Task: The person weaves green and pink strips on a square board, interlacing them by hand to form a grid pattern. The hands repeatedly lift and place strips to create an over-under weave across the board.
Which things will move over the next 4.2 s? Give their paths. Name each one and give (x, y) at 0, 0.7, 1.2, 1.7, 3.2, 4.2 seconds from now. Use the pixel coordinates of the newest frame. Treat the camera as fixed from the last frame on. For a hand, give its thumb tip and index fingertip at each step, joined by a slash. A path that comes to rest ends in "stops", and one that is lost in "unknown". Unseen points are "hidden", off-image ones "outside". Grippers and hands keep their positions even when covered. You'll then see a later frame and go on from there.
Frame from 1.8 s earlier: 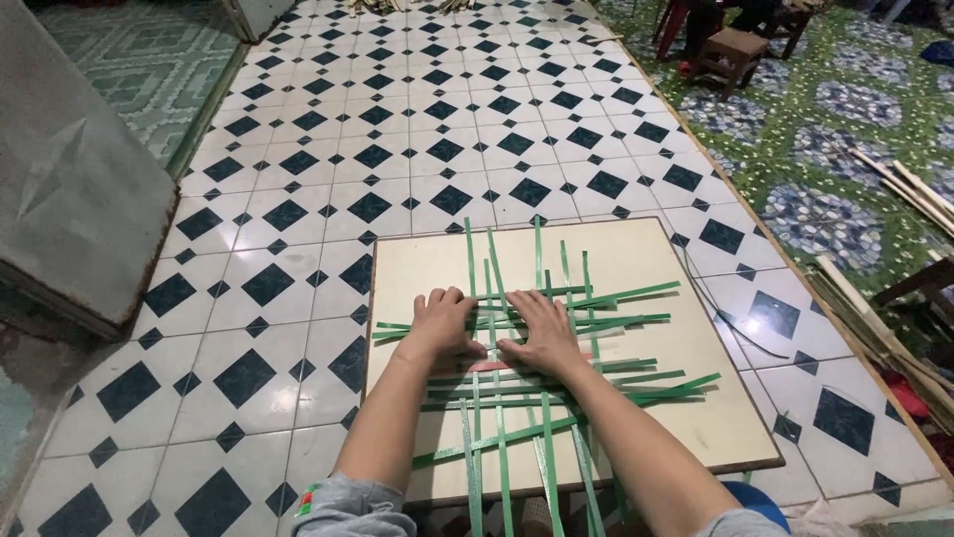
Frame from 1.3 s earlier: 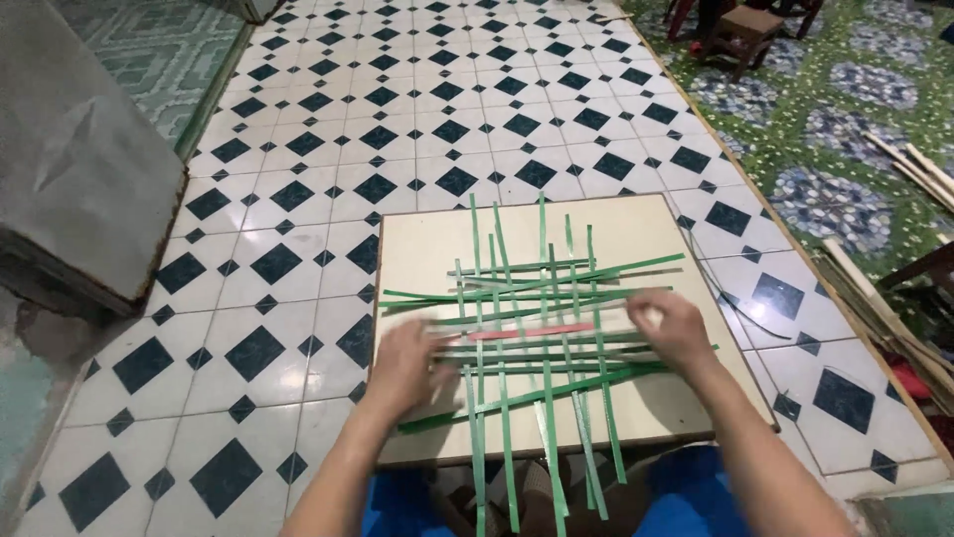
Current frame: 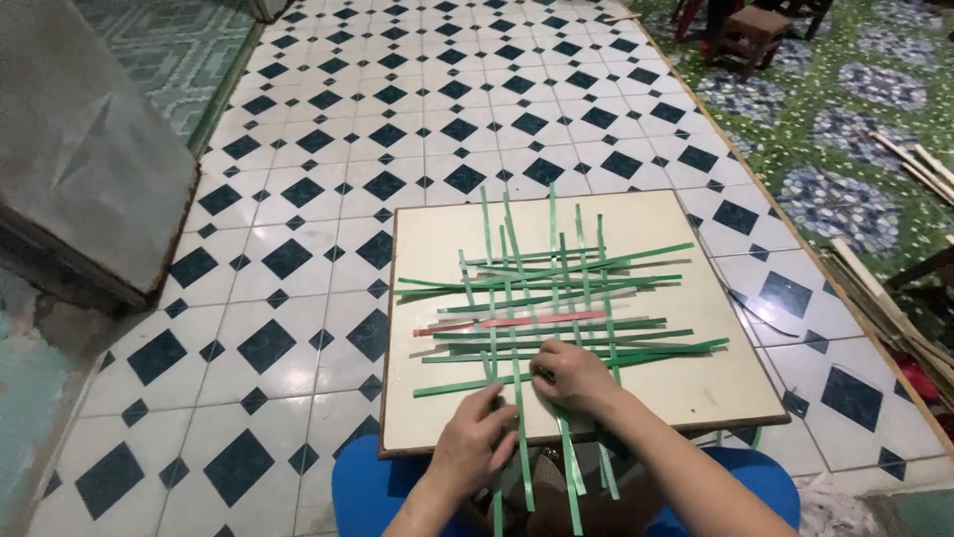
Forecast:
long green strip: (566, 370) (566, 367) (568, 362) (575, 360) (582, 363) (585, 380)
left hand: (514, 436)/(514, 412) (486, 370)/(491, 330) (484, 331)/(490, 312) (480, 333)/(487, 308) (453, 363)/(453, 348) (551, 316)/(545, 294)
right hand: (533, 378)/(533, 370) (539, 382)/(524, 356) (528, 375)/(518, 342) (545, 370)/(533, 335) (625, 364)/(623, 353) (621, 376)/(615, 364)

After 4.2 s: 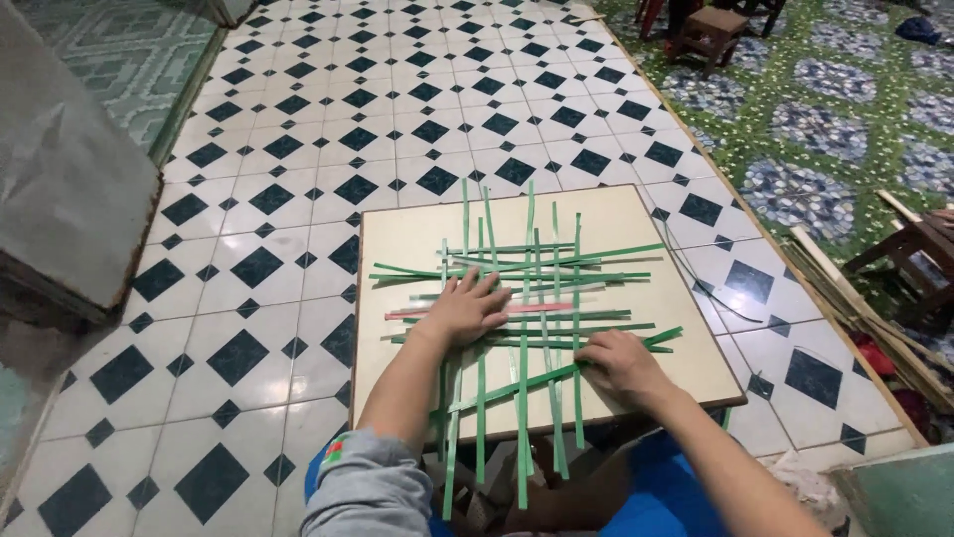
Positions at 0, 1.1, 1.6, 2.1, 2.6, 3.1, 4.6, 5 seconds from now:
woven grid of green and pink strips: (510, 303) (503, 330) stops
long green strip: (549, 376) (562, 396) (566, 391) (637, 385) (602, 390) (735, 373) (713, 377) (682, 376)
left hand: (513, 314)/(508, 293) (531, 369)/(526, 323) (533, 363)/(532, 324) (526, 361)/(531, 328) (522, 361)/(532, 325) (528, 364)/(554, 336) (549, 368)/(562, 358) (559, 379)/(561, 377)
right hand: (585, 370)/(578, 358) (587, 383)/(590, 382) (582, 385)/(586, 379) (684, 374)/(681, 367) (592, 403)/(589, 381) (677, 393)/(668, 383) (631, 384)/(621, 370) (607, 376)/(606, 371)

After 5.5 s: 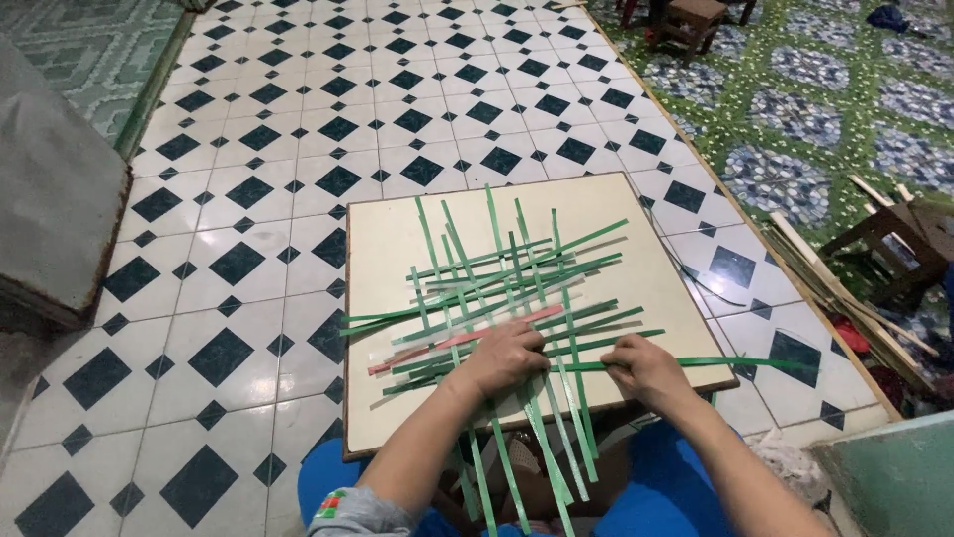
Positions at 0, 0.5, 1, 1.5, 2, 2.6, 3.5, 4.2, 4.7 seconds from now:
long green strip: (678, 362) (681, 360) (677, 364) (673, 363) (676, 407) (690, 398) (644, 355) stops
left hand: (548, 365)/(540, 369) (535, 375)/(537, 371) (542, 377)/(534, 373) (541, 379)/(536, 373) (540, 377)/(538, 373) (550, 380)/(545, 367) (510, 373)/(513, 370) (516, 399)/(517, 388) (518, 397)/(524, 390)
right hand: (609, 371)/(601, 363) (605, 370)/(600, 361) (579, 375)/(579, 367) (556, 380)/(551, 373) (587, 368)/(584, 356) (611, 380)/(607, 369) (621, 361)/(613, 349) (541, 380)/(531, 371) (582, 353)/(577, 353)

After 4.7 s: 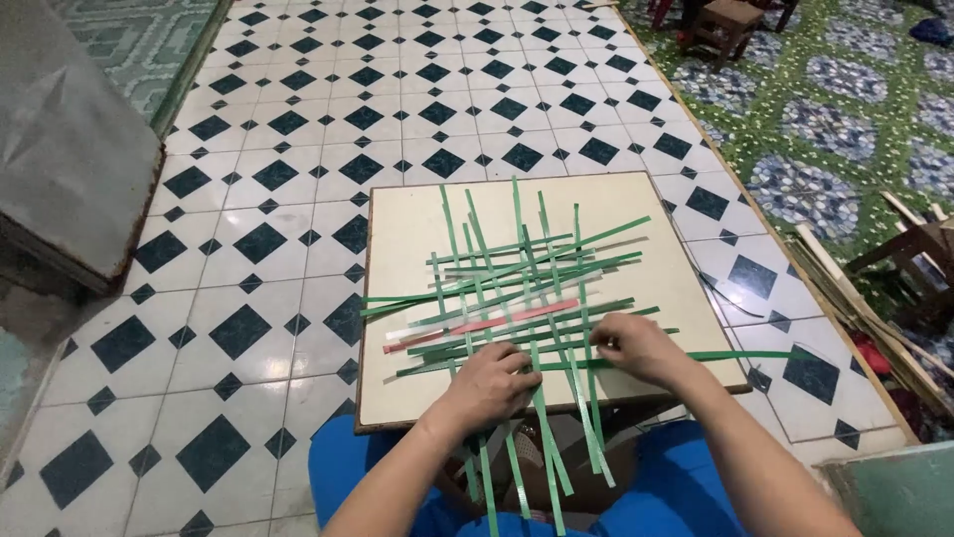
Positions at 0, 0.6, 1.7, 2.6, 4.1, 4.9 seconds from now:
long green strip: (668, 358) (668, 357) (678, 373) (653, 360) (638, 353) (637, 359)
left hand: (532, 387)/(538, 381) (532, 388)/(538, 382) (527, 397)/(529, 388) (529, 394)/(536, 386) (540, 433)/(581, 398) (534, 456)/(572, 413)
right hand: (599, 349)/(594, 349) (547, 372)/(542, 365) (555, 369)/(547, 355) (634, 368)/(630, 359) (634, 364)/(628, 347) (621, 364)/(616, 354)

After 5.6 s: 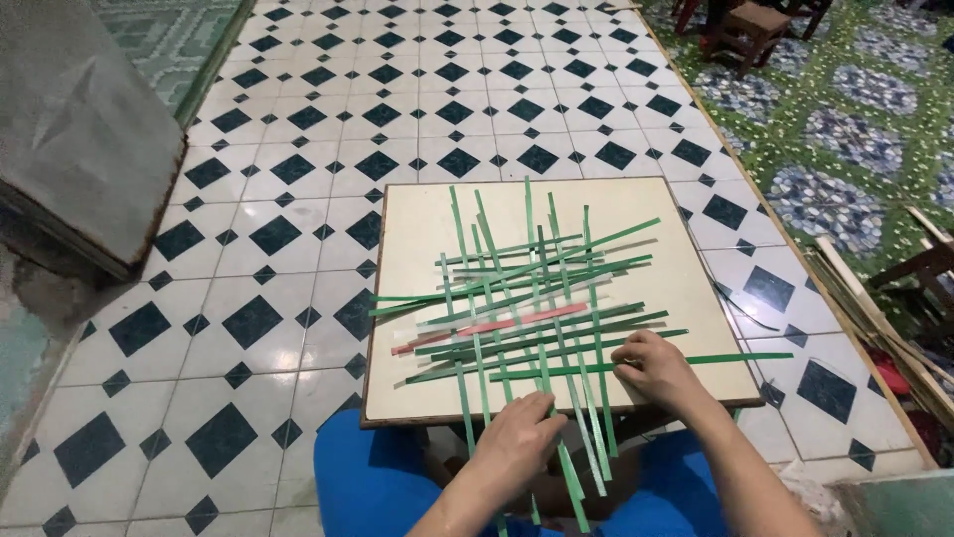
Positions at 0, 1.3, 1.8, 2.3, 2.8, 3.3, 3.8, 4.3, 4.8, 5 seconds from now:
long green strip: (641, 364) (640, 362) (642, 361) (646, 363) (660, 357) (706, 353) (665, 366) (653, 370) stops
left hand: (551, 437)/(561, 419) (562, 464)/(556, 407) (543, 469)/(548, 409) (534, 460)/(546, 408) (518, 493)/(541, 447) (499, 476)/(546, 441) (526, 459)/(543, 423) (526, 446)/(537, 424) (527, 453)/(516, 414) (529, 451)/(515, 421)
right hand: (617, 367)/(612, 360) (535, 379)/(531, 371) (539, 378)/(524, 365) (655, 377)/(643, 358) (681, 359)/(664, 350) (717, 362)/(699, 353) (676, 370)/(664, 361) (512, 395)/(518, 388) (511, 390)/(505, 371) (518, 381)/(500, 369)

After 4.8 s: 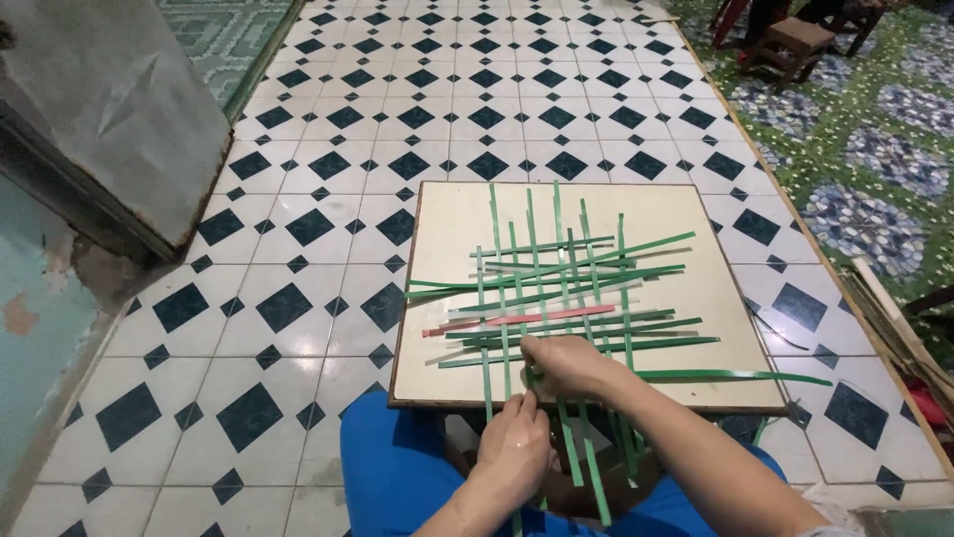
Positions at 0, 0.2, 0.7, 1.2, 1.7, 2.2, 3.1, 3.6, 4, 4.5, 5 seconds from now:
long green strip: (680, 374) (681, 377) (678, 377) (675, 381) (672, 380) (672, 381) (667, 370) (667, 364) (664, 361) (657, 358) (655, 359)
right hand: (537, 386)/(532, 368) (545, 378)/(527, 365) (542, 384)/(527, 363) (548, 382)/(528, 363) (525, 381)/(510, 352) (669, 392)/(661, 369) (685, 375)/(678, 367) (686, 366)/(678, 361) (680, 363)/(672, 358) (678, 361)/(670, 346) (521, 370)/(505, 360)

